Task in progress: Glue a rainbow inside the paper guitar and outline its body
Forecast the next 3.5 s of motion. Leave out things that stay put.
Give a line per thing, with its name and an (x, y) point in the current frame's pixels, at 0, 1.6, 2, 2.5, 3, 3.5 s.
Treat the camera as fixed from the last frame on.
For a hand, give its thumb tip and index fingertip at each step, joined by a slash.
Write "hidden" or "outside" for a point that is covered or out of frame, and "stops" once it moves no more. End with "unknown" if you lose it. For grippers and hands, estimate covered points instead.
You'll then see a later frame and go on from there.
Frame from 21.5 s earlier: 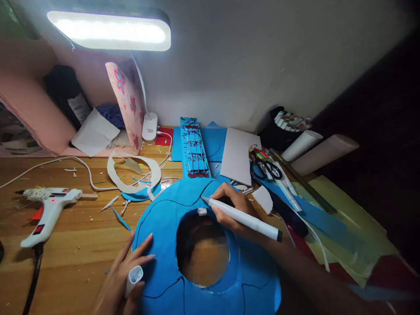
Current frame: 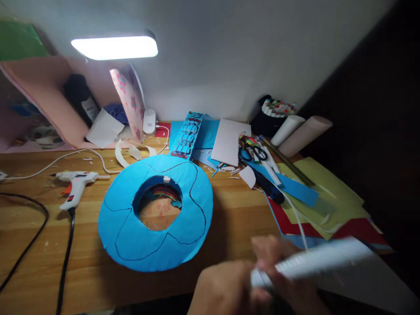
white marker pen: (315, 260) (234, 176) stops
white hot glue gun: (77, 184) (77, 184) (77, 184) (71, 188) (219, 284) hidden
blue paper guitar: (159, 204) (156, 210) (154, 214) (148, 218) (152, 217) (157, 211)
right hand: (259, 236)/(264, 251) (194, 246)/(194, 251) (197, 248)/(194, 256) (204, 270)/(192, 273) outside/(182, 296) unknown

